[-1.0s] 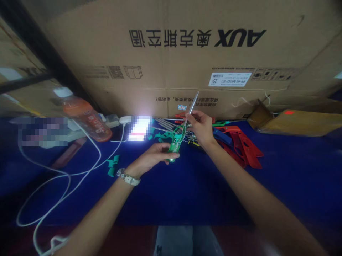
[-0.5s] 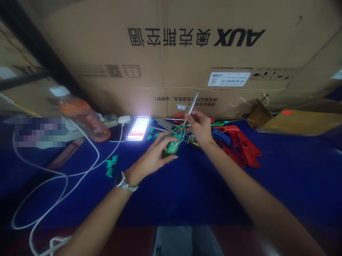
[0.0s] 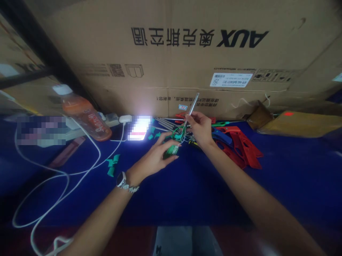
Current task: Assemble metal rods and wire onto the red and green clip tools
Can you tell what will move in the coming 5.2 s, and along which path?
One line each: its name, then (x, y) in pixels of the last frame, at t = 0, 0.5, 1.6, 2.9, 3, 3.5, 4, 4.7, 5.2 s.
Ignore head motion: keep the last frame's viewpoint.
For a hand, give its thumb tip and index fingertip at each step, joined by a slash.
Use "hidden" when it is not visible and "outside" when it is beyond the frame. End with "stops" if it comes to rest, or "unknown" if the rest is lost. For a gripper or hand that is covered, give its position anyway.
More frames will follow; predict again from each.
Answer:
green clip tool with metal rod and wire: (179, 137) (179, 137) (180, 135) (180, 140) (179, 142) (179, 141) (178, 141) (171, 135) (172, 134)
left hand: (177, 156)/(181, 148) (177, 156)/(181, 149) (177, 153)/(179, 144) (172, 138)/(168, 133) (164, 123)/(170, 132) (187, 136)/(186, 133) (187, 132)/(184, 130) (173, 119)/(168, 123) (172, 121)/(167, 124)
right hand: (186, 115)/(186, 115) (185, 114)/(185, 116) (188, 112)/(188, 113) (189, 122)/(193, 123) (187, 122)/(191, 122) (179, 120)/(182, 120) (176, 117)/(177, 118) (175, 137)/(179, 137) (175, 139)/(178, 140)

